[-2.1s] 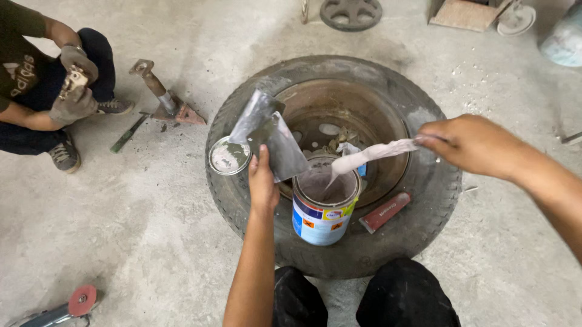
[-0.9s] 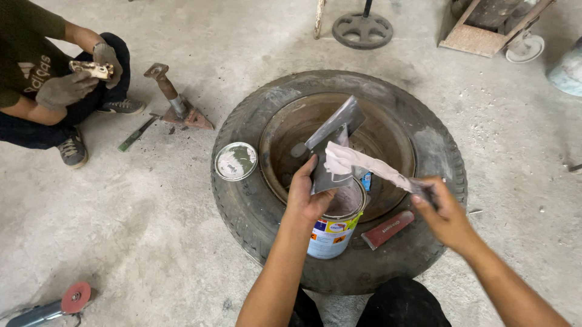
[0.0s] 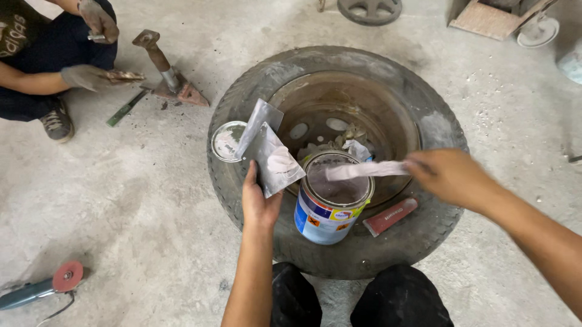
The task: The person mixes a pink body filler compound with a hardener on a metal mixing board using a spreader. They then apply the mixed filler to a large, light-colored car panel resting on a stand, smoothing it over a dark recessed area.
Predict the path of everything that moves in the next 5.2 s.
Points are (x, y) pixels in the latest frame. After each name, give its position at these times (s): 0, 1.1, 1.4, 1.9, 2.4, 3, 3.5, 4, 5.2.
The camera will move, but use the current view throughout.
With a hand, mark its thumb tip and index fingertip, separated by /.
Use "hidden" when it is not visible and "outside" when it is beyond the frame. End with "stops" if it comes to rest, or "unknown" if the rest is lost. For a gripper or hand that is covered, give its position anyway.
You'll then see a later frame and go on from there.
filler-coated scooping stick: (377, 169) (393, 159) (442, 124) (438, 159) (406, 174) (414, 174) (341, 182) (332, 185) (435, 148)
metal mixing plate with corner holes: (276, 162) (285, 146) (308, 134) (343, 143) (339, 158) (326, 163) (268, 164) (265, 168) (336, 144)
metal spreader with smeared edge: (258, 125) (262, 112) (286, 101) (349, 90) (349, 105) (318, 119) (252, 128) (249, 131) (336, 91)
left hand: (251, 162)/(268, 151) (262, 148)/(272, 141) (288, 130)/(298, 127) (321, 134)/(345, 131) (318, 143)/(340, 142) (302, 155)/(323, 151) (243, 161)/(260, 151) (240, 166)/(256, 157) (313, 132)/(339, 131)
right hand: (404, 167)/(407, 171) (421, 156)/(423, 163) (500, 127)/(490, 129) (490, 178)/(479, 164) (445, 207)/(441, 189) (481, 194)/(465, 209) (352, 177)/(362, 177) (328, 179)/(339, 185) (490, 167)/(479, 152)

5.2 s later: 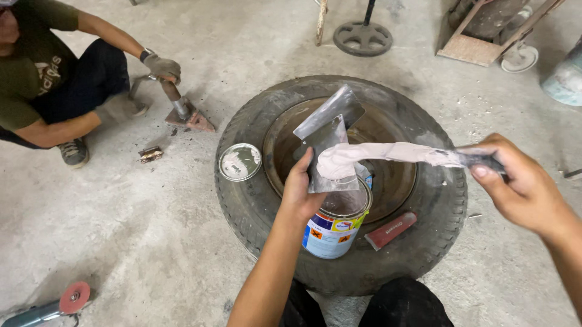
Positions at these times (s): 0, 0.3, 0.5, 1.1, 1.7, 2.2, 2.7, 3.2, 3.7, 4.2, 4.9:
filler-coated scooping stick: (418, 154) (393, 172) (405, 170) (415, 163) (347, 187) (347, 187) (347, 187) hidden hidden hidden hidden
metal mixing plate with corner holes: (331, 158) (336, 166) (323, 167) (325, 189) (275, 211) (268, 217) (297, 223) (337, 226) stops
metal spreader with smeared edge: (329, 111) (339, 119) (317, 124) (318, 150) (264, 171) (258, 176) (292, 169) (341, 173) (342, 176) (337, 176) (337, 179)
red hardener tube: (391, 231) (391, 231) (391, 231) (391, 231) (391, 231) (389, 219) (431, 250) (437, 243) (440, 226) (452, 222) (434, 223)
left hand: (310, 148)/(334, 146) (315, 155)/(337, 153) (300, 158)/(324, 156) (299, 178)/(319, 179) (247, 207)/(265, 198) (242, 210)/(258, 200) (269, 210)/(291, 205) (319, 223)/(324, 210) (312, 211)/(328, 212) (308, 212)/(323, 211) (308, 213)/(323, 215)
right hand: (470, 171)/(460, 159) (440, 197)/(433, 186) (463, 193)/(449, 185) (482, 174)/(472, 202) (384, 160)/(394, 171) (383, 219)/(390, 228) (425, 262)/(415, 252) (416, 264)/(406, 250) (429, 253)/(413, 236) (422, 249)/(421, 226) (419, 240)/(403, 230)

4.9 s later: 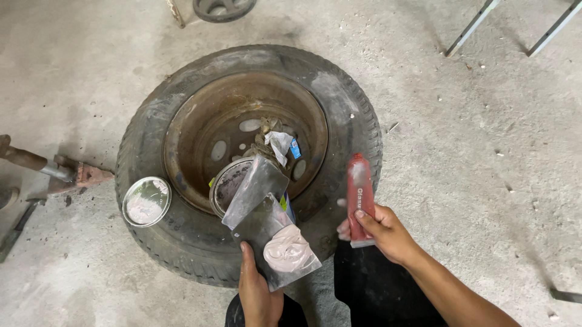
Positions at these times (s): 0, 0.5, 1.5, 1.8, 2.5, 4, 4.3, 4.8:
metal mixing plate with corner holes: (276, 243) (276, 243) (280, 239) (279, 239) (292, 240) (318, 244) (319, 244) (331, 245)
metal spreader with smeared edge: (256, 189) (255, 189) (259, 186) (258, 186) (274, 187) (296, 185) (297, 184) (310, 182)
red hardener tube: (360, 200) (363, 209) (349, 216) (357, 216) (351, 221) (357, 213) (353, 218) (353, 213)
left hand: (240, 246)/(260, 231) (240, 245)/(260, 231) (243, 242)/(264, 229) (242, 243)/(263, 234) (257, 242)/(280, 228) (281, 240)/(301, 230) (283, 239)/(305, 228) (296, 237)/(320, 231)
right hand: (357, 211)/(341, 206) (356, 215)/(342, 208) (348, 223)/(339, 220) (352, 218)/(341, 210) (356, 226)/(339, 220) (360, 225)/(332, 198) (356, 228)/(327, 200) (357, 218)/(345, 211)

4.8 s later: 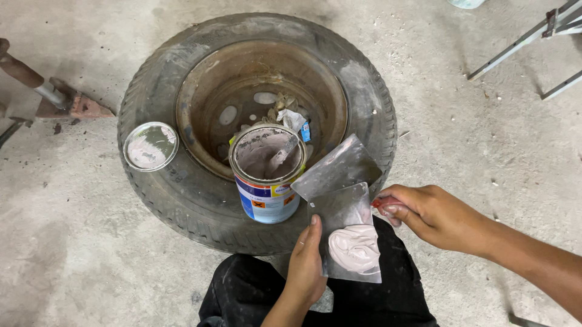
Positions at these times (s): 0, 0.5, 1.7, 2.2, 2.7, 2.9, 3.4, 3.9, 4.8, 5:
metal mixing plate with corner holes: (346, 234) (348, 237) (298, 224) (339, 184) hidden hidden hidden outside hidden hidden
metal spreader with smeared edge: (337, 169) (341, 170) (275, 155) (331, 118) outside outside hidden hidden hidden hidden
red hardener tube: (387, 205) (380, 212) (384, 181) (358, 175) hidden hidden hidden hidden hidden hidden
left hand: (313, 219)/(334, 220) (317, 220)/(341, 219) (269, 224)/(277, 213) (304, 168)/(322, 170) outside unknown
right hand: (388, 211)/(374, 203) (383, 219)/(372, 208) (377, 156)/(373, 143) (369, 156)/(378, 143) outside outside unknown

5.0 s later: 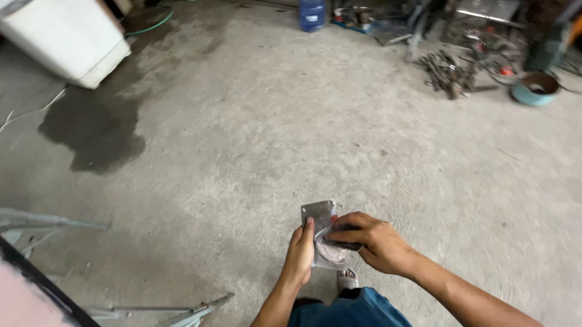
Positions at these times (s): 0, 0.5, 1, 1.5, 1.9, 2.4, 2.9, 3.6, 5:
metal mixing plate with corner holes: (325, 235) (301, 196) (290, 177) (283, 131) (248, 130) (207, 122) (156, 148) (138, 179) (144, 171)
metal spreader with smeared edge: (338, 237) (357, 179) (332, 160) (295, 96) (272, 105) (211, 94) (139, 107) (120, 127) (134, 134)
left hand: (309, 220)/(324, 220) (282, 197)/(295, 186) (270, 180)/(281, 171) (269, 129)/(275, 128) (234, 134)/(237, 130) (201, 131)/(200, 123) (148, 159)/(149, 152) (144, 182)/(136, 188) (143, 179)/(143, 179)
right hand: (360, 242)/(328, 234) (362, 191)/(349, 177) (349, 163)/(319, 162) (308, 101)/(290, 111) (283, 101)/(275, 114) (219, 94)/(204, 96) (155, 110)/(151, 124) (135, 125)/(135, 127) (144, 131)/(151, 132)

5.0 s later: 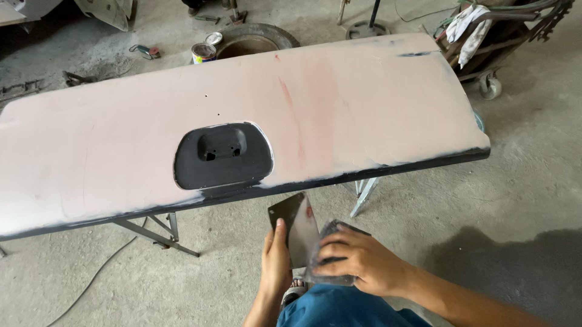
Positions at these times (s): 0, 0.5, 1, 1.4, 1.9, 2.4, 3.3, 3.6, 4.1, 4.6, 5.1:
metal mixing plate with corner holes: (296, 229) (318, 234) (319, 222) (313, 218) (324, 225) (331, 232) (329, 224) (330, 222) (338, 230) (301, 207) (327, 216)
metal spreader with smeared edge: (336, 253) (347, 244) (350, 235) (381, 233) (394, 210) (372, 203) (363, 240) (400, 201) (376, 199) (383, 240) (396, 210)
left hand: (276, 220)/(291, 222) (298, 230)/(319, 225) (303, 212)/(317, 218) (288, 217)/(306, 208) (295, 218)/(318, 212) (309, 221)/(329, 222) (308, 220)/(331, 213) (301, 215)/(326, 208) (318, 216)/(332, 227) (275, 206)/(296, 197) (296, 208)/(320, 202)
right hand: (338, 270)/(315, 275) (350, 261)/(334, 247) (363, 245)/(328, 250) (387, 246)/(374, 231) (407, 224)/(368, 218) (372, 214)/(342, 218) (365, 247)/(350, 232) (402, 221)/(371, 214) (383, 218)/(348, 214) (388, 249)/(373, 234) (407, 224)/(371, 217)

